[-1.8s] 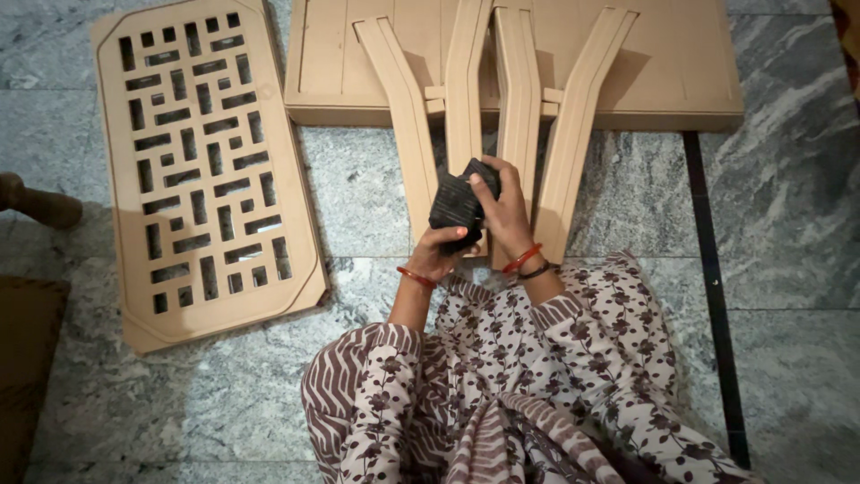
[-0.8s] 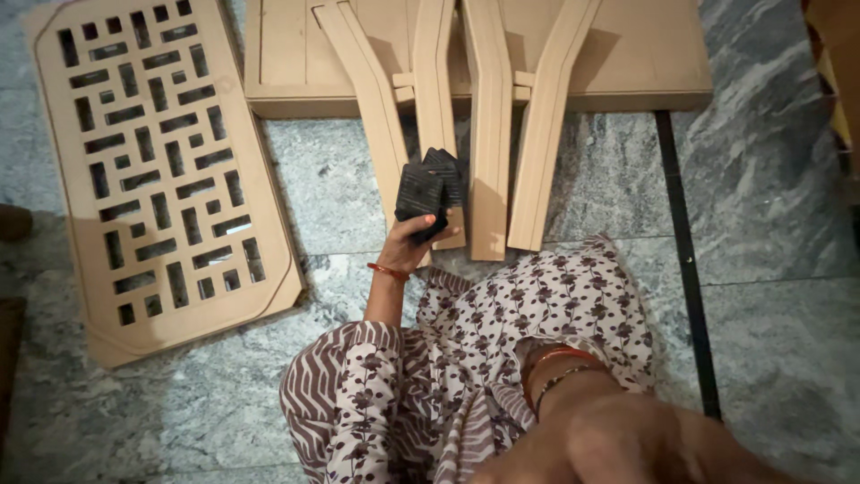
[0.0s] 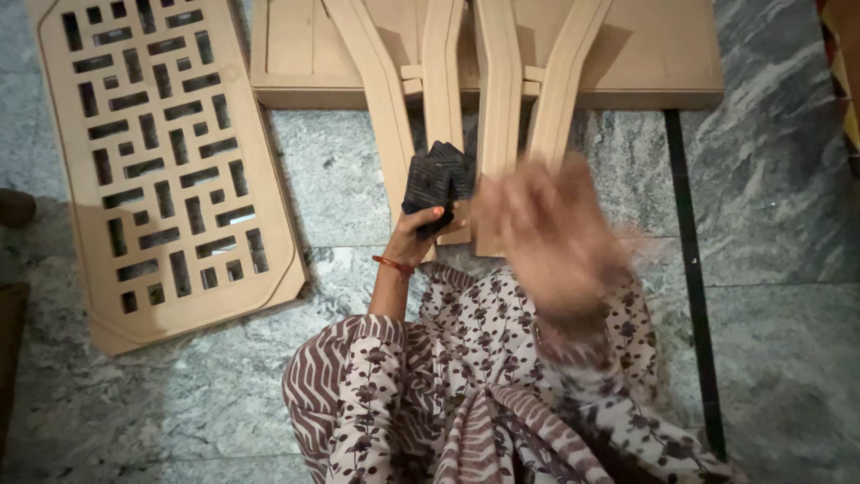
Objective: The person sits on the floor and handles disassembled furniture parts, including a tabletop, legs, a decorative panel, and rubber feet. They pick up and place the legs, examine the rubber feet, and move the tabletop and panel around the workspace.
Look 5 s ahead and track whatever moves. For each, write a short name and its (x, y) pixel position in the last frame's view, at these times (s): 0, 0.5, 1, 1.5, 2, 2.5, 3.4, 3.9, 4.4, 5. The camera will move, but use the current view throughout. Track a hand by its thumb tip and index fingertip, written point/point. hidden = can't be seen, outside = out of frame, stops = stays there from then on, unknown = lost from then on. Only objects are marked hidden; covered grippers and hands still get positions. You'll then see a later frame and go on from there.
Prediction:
black square rubber foot: (450, 161) (464, 167) (498, 171) (515, 179) (514, 172) stops
black square rubber foot: (427, 206) (422, 206) (406, 206) (410, 208) (420, 199) (428, 193) (427, 196) (411, 191) (409, 176) (413, 170)
black square rubber foot: (429, 181) (423, 181) (391, 177) (400, 180) (422, 185) (445, 184) (469, 181) (455, 175) (449, 169) (476, 161)
left hand: (436, 211)/(441, 189) (433, 207)/(435, 188) (400, 186)/(410, 184) (410, 191)/(411, 179) (446, 204)/(424, 179) (450, 207)/(433, 163) (434, 184)/(426, 186) (408, 180)/(390, 171) (422, 189)/(387, 149) (428, 191)/(392, 156)
right hand: (603, 259)/(557, 203) (480, 167)/(476, 153) (521, 159)/(506, 158) (520, 167)/(528, 159) (474, 181)/(488, 156) (434, 211)/(449, 153) (454, 197)/(471, 153) (438, 189)/(464, 141) (442, 189)/(451, 137) (505, 145)/(464, 147)

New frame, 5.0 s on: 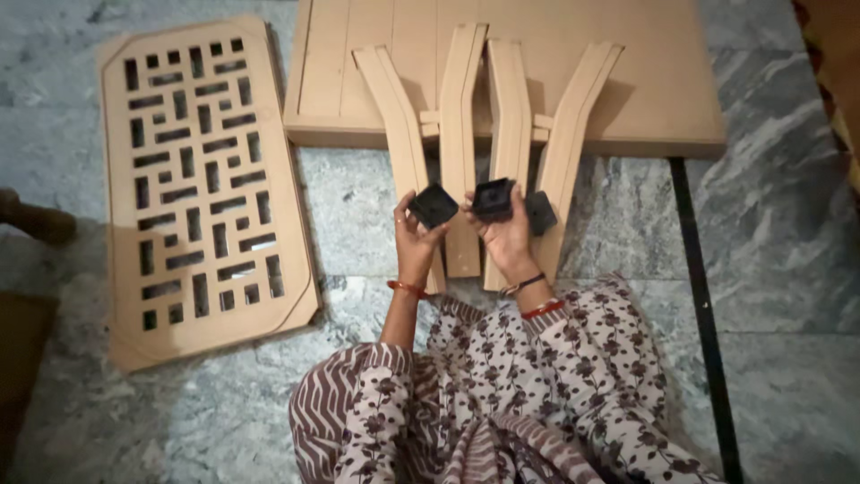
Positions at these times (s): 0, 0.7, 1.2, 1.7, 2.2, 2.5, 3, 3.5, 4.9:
black square rubber foot: (540, 212) (540, 212) (540, 212) (524, 211) (526, 211) (525, 209) (497, 207) (560, 190) (647, 209)
black square rubber foot: (433, 207) (442, 217) (444, 224) (436, 224) (445, 231) (449, 233) (451, 232) (455, 228) (601, 211)
black square rubber foot: (492, 200) (467, 201) (457, 207) (448, 212) (457, 220) (461, 223) (461, 221) (464, 219) (616, 204)
left hand: (445, 227)/(413, 194) (462, 235)/(436, 199) (459, 232)/(438, 199) (459, 231)/(429, 203) (457, 243)/(435, 209) (452, 250)/(439, 209) (448, 251)/(436, 199) (439, 244)/(446, 202) (600, 223)/(594, 189)
right hand: (520, 187)/(481, 187) (464, 204)/(471, 179) (445, 213)/(462, 186) (502, 228)/(543, 181) (517, 238)/(521, 196) (515, 233)/(521, 201) (482, 225)/(497, 191) (539, 204)/(572, 174) (615, 227)/(653, 207)

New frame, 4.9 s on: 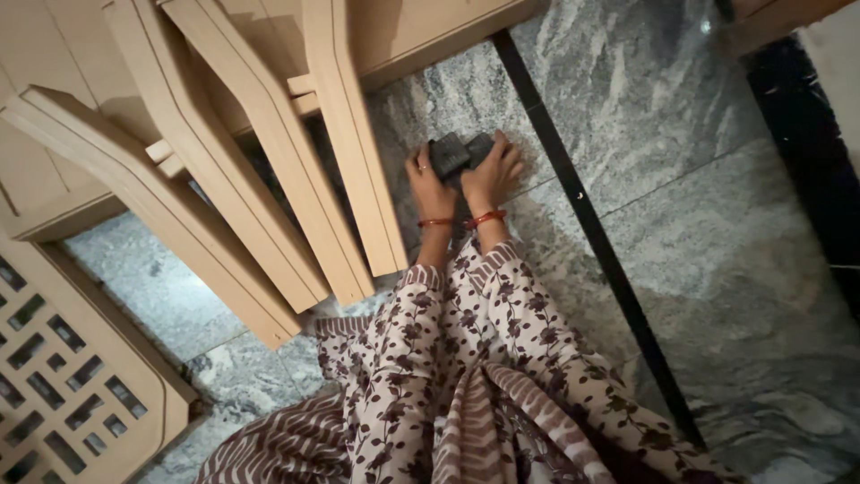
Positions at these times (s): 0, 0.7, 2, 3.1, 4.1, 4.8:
pair of beige table legs: (195, 195) (195, 195) (195, 195) (189, 210) (203, 322) (152, 241)
black square rubber foot: (478, 151) (472, 168) stops
black square rubber foot: (442, 164) (422, 184) stops
black square rubber foot: (450, 153) (434, 171) stops
left hand: (451, 174)/(425, 141) (410, 205)/(384, 165) (254, 302)/(186, 299) (252, 289)/(206, 283) (293, 360)/(258, 366) (231, 306)/(189, 299)
right hand: (472, 168)/(498, 132) (437, 154)/(479, 115) (277, 264)/(286, 212) (265, 280)/(273, 235) (296, 354)/(295, 298) (250, 296)/(255, 256)

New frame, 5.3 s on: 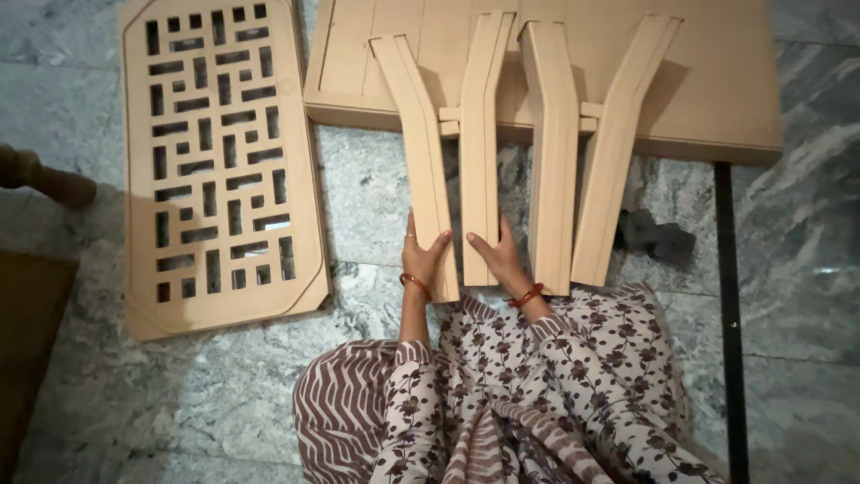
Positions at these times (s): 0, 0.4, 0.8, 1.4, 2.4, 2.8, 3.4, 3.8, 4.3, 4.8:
beige lattice panel: (219, 155) (219, 155) (224, 184) (244, 219) (258, 218) (245, 219) (241, 212) (242, 203) (232, 201) (234, 208)
pair of beige table legs: (450, 155) (440, 170) stops
left hand: (449, 233)/(415, 210) (404, 217)/(371, 201) (266, 274)/(250, 255) (333, 312)/(320, 295) (302, 300)/(288, 275) (239, 318)/(201, 305) (225, 333)/(206, 337) (276, 289)/(299, 276) (180, 302)/(201, 257) (203, 291)/(216, 258)
right hand: (469, 235)/(485, 211) (449, 237)/(475, 207) (299, 314)/(279, 280) (353, 331)/(329, 293) (306, 311)/(297, 273) (339, 274)/(362, 234) (311, 231)/(315, 219) (138, 292)/(156, 252) (165, 332)/(171, 318) (168, 357)/(166, 308)

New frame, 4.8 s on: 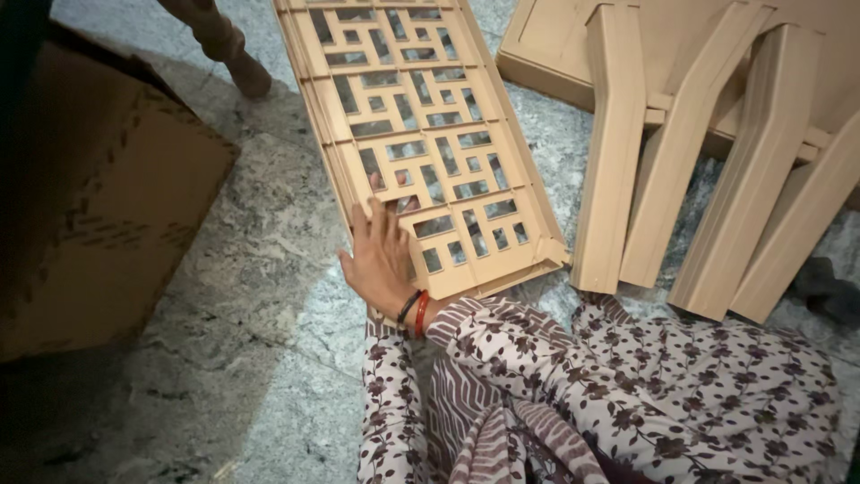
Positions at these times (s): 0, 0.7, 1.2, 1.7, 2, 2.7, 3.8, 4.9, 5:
beige lattice panel: (414, 132) (439, 109) (422, 111) (395, 129) stops
pair of beige table legs: (646, 145) (646, 145) (646, 145) (646, 145) (646, 145) (646, 145) (656, 154) (427, 134) (417, 138)
left hand: (357, 203)/(373, 175) (414, 146)/(409, 118) (452, 240)/(432, 192) (448, 256)/(426, 215) (449, 263)/(425, 220) (464, 238)/(437, 217) (637, 246)/(580, 200) (462, 218)/(394, 202) (453, 221)/(392, 203)
right hand: (343, 254)/(356, 207) (480, 118)/(479, 84) (508, 173)/(494, 150) (485, 192)/(475, 187) (479, 197)/(479, 204) (492, 202)/(507, 205) (638, 233)/(680, 208) (461, 204)/(484, 168) (451, 207)/(475, 168)

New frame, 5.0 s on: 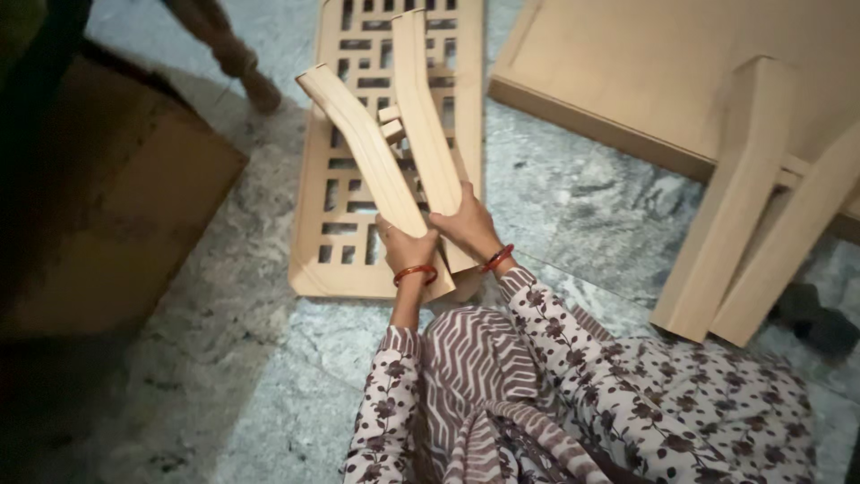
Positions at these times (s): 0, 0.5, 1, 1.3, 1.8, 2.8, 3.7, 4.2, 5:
pair of beige table legs: (766, 202) (766, 202) (766, 202) (766, 202) (765, 192) (694, 138) (395, 146) (390, 153) (390, 144)
left hand: (434, 230)/(379, 213) (429, 229)/(372, 219) (522, 209)/(467, 175) (689, 253)/(649, 208) (739, 264)/(681, 229) (678, 221)/(633, 193) (410, 198)/(381, 203) (399, 200)/(377, 204) (418, 201)/(359, 194)
right hand: (431, 217)/(457, 182) (425, 220)/(452, 189) (537, 194)/(553, 178) (736, 240)/(761, 232) (727, 262)/(792, 272) (684, 218)/(748, 214) (413, 199)/(457, 174) (412, 202)/(448, 180) (442, 204)/(476, 171)

